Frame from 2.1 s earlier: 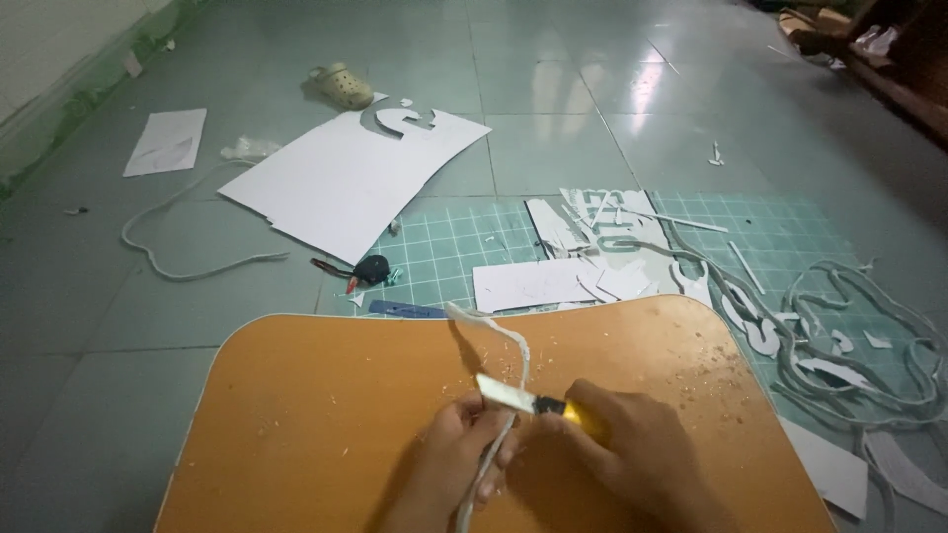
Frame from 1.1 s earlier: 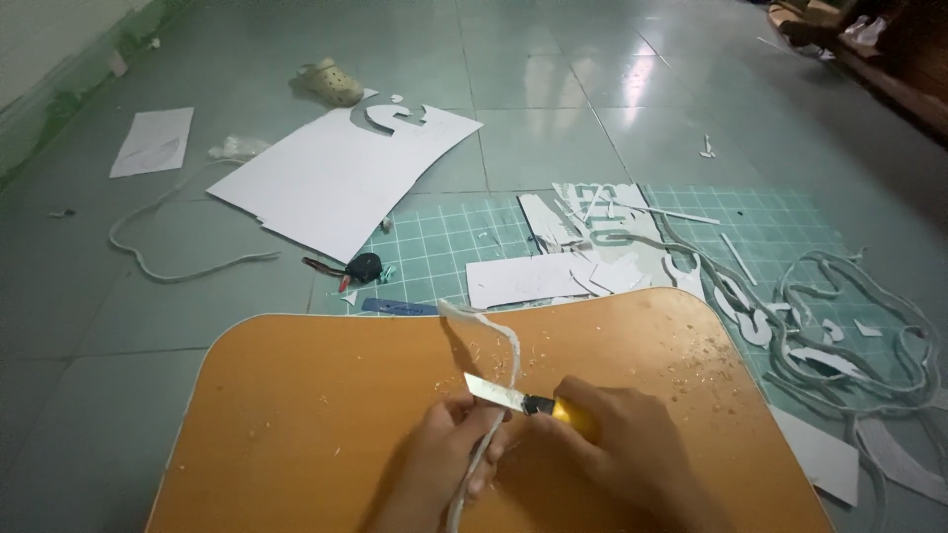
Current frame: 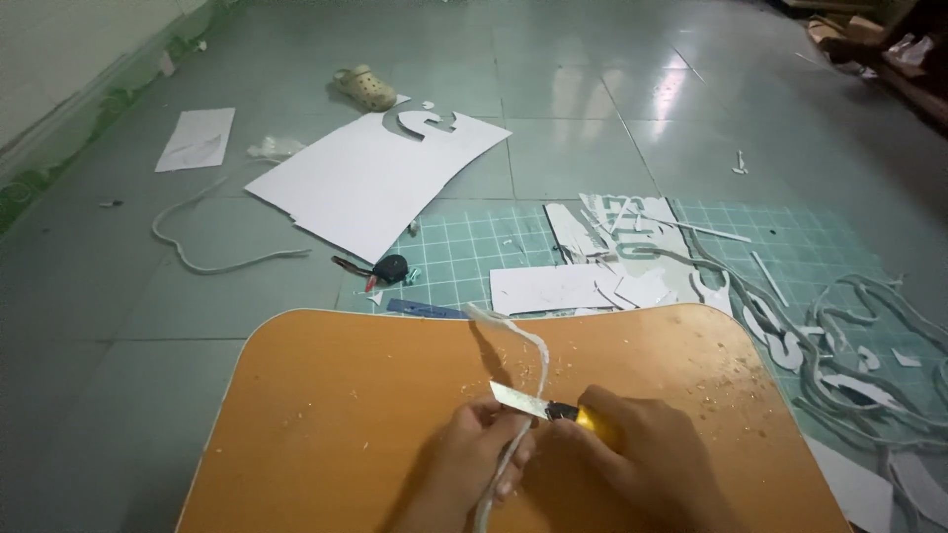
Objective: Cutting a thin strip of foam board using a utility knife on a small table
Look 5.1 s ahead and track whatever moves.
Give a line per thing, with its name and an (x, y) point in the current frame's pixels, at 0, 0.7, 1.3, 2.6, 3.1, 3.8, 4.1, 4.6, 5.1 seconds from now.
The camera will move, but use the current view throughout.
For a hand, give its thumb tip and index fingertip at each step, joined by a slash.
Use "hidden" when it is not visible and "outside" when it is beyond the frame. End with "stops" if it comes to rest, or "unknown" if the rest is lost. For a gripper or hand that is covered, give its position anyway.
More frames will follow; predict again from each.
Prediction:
yellow and black utility knife: (573, 415) (578, 408) (579, 412) (620, 386) (602, 385) (639, 392) (623, 386) (640, 387) (642, 397)
thin white foam strip: (541, 385) (541, 381) (543, 383) (568, 389) (567, 377) (600, 360) (593, 359) (615, 367) (624, 366)
left hand: (527, 403)/(528, 426) (527, 407)/(533, 414) (529, 406)/(535, 423) (585, 492)/(563, 508) (581, 470)/(574, 489) (568, 444)/(571, 461) (582, 462)/(577, 469) (576, 444)/(592, 472) (580, 429)/(582, 463)
right hand: (562, 423)/(596, 435) (567, 414)/(596, 431) (570, 419)/(586, 424) (579, 391)/(578, 422) (571, 400)/(578, 416) (590, 386)/(610, 399) (580, 383)/(607, 416) (583, 388)/(617, 421) (596, 383)/(615, 406)

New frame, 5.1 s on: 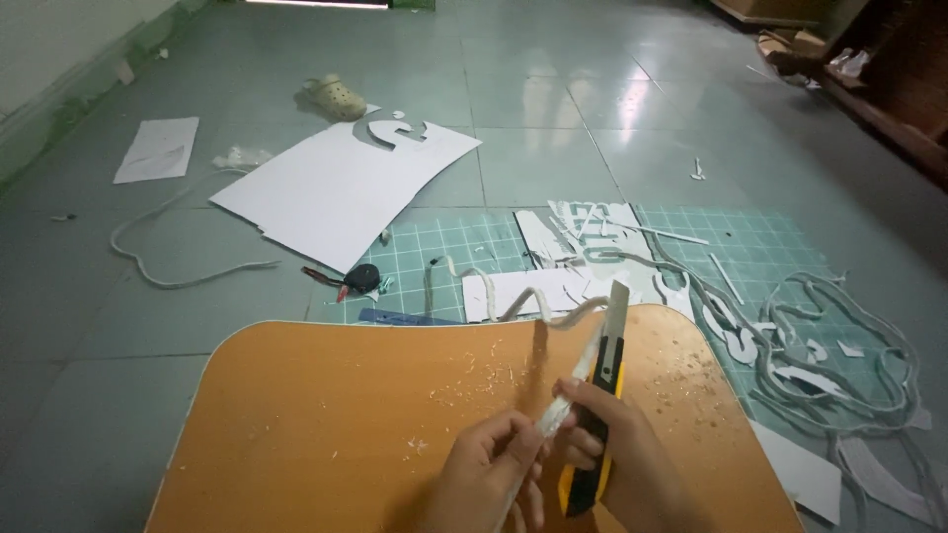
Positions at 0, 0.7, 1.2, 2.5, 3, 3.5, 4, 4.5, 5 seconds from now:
yellow and black utility knife: (601, 392) (576, 380) (602, 388) (540, 421) (539, 420) (545, 428) (544, 422) (542, 415) (539, 408)
thin white foam strip: (584, 363) (559, 368) (581, 366) (507, 387) (503, 385) (510, 388) (511, 387) (508, 385) (503, 379)
left hand: (543, 425)/(546, 458) (522, 442)/(528, 462) (511, 409)/(507, 461) (508, 413)/(501, 453) (503, 415)/(502, 444) (511, 420)/(510, 447) (512, 411)/(508, 451) (503, 407)/(504, 444) (500, 409)/(506, 440)
right hand: (559, 381)/(576, 402) (536, 392)/(549, 422) (553, 379)/(564, 404) (524, 427)/(558, 447) (518, 434)/(553, 437) (522, 438)/(550, 445) (526, 435)/(564, 439) (526, 424)/(561, 436) (522, 418)/(560, 431)

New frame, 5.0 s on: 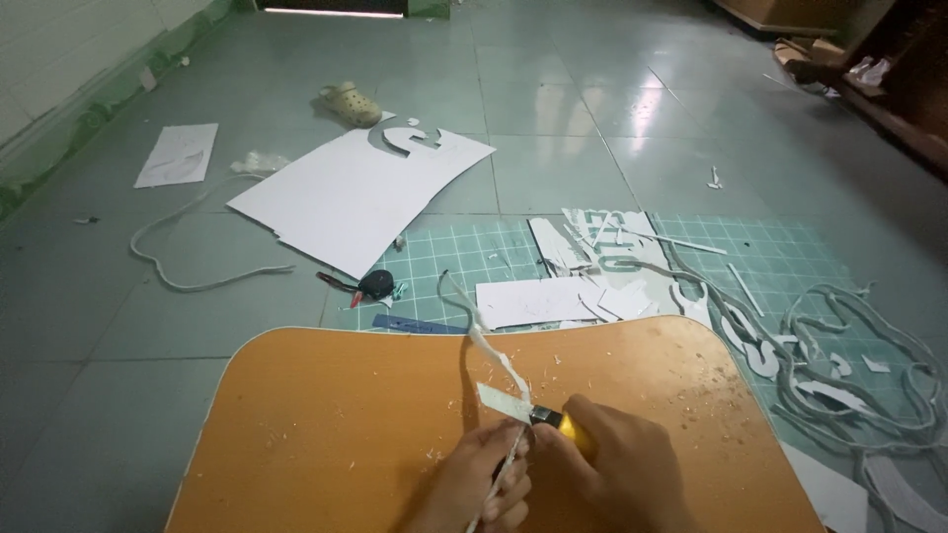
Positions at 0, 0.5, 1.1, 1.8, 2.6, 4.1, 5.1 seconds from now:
yellow and black utility knife: (558, 420) (578, 426) (565, 432) (578, 442) (590, 389) (569, 427) (572, 419)
thin white foam strip: (523, 389) (529, 390) (526, 397) (531, 403) (539, 405) (531, 395) (535, 392)
left hand: (519, 421)/(526, 453) (522, 419)/(530, 463) (523, 424)/(527, 463) (527, 438)/(520, 472) (527, 424)/(531, 474) (518, 427)/(527, 450) (519, 417)/(535, 452)
right hand: (541, 431)/(580, 445) (562, 435)/(583, 451) (542, 436)/(586, 466) (559, 456)/(603, 461) (575, 395)/(610, 415) (554, 439)/(592, 450) (555, 424)/(596, 444)

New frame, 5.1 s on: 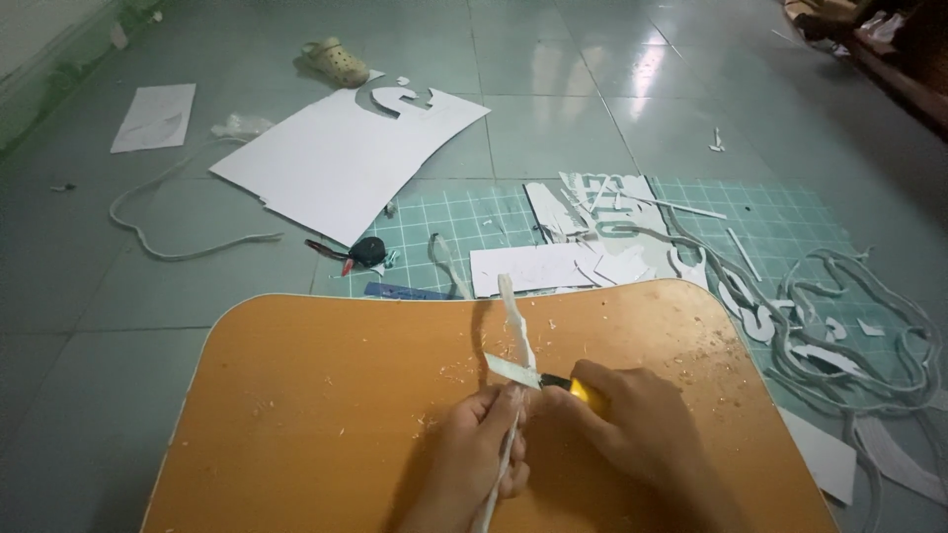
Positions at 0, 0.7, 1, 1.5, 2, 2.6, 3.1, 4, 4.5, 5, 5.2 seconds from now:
yellow and black utility knife: (569, 386) (570, 394) (568, 391) (568, 394) (566, 398) (562, 404) (557, 398) (558, 399) (564, 383) (562, 397) (566, 385)
right hand: (551, 391)/(593, 412) (552, 403)/(593, 418) (551, 397)/(597, 415) (553, 404)/(595, 416) (549, 408)/(595, 420) (543, 417)/(588, 426) (538, 410)/(579, 416) (540, 410)/(582, 416) (549, 389)/(590, 408) (543, 407)/(587, 420) (551, 393)/(589, 408)

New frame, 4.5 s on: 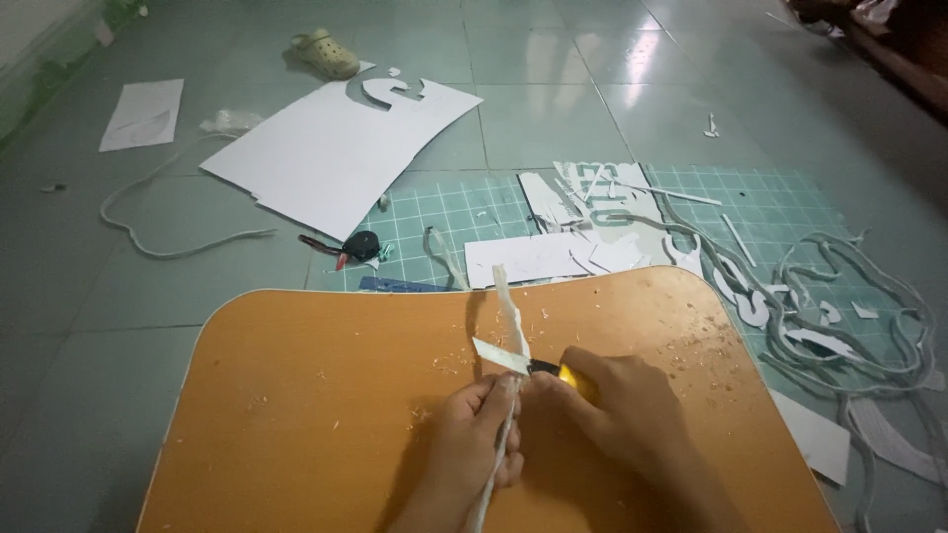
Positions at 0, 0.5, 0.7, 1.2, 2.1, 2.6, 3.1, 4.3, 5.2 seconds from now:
left hand: (509, 377)/(517, 409) (513, 390)/(522, 414) (511, 378)/(521, 423) (515, 395)/(522, 413) (510, 377)/(517, 417) (511, 391)/(516, 413) (508, 376)/(518, 405) (515, 388)/(524, 416) (514, 389)/(529, 408)
right hand: (541, 378)/(583, 396) (535, 396)/(580, 408) (543, 382)/(582, 396) (540, 392)/(586, 406) (546, 379)/(591, 397) (534, 390)/(582, 400) (541, 382)/(579, 393) (539, 401)/(583, 411) (541, 393)/(582, 404)

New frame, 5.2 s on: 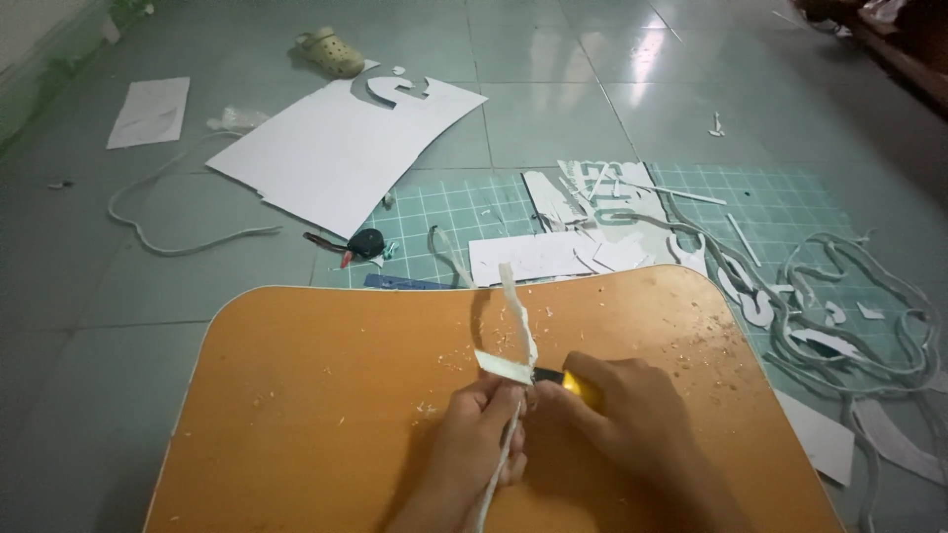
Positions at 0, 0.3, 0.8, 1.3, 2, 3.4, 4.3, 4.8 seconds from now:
yellow and black utility knife: (560, 379) (559, 373) (560, 381) (563, 372) (581, 348) (561, 373) (559, 386) (565, 378)
right hand: (543, 389)/(584, 401) (544, 382)/(588, 397) (545, 391)/(586, 406) (551, 381)/(583, 393) (565, 352)/(591, 366) (545, 380)/(586, 398) (540, 397)/(583, 410) (546, 389)/(593, 400)

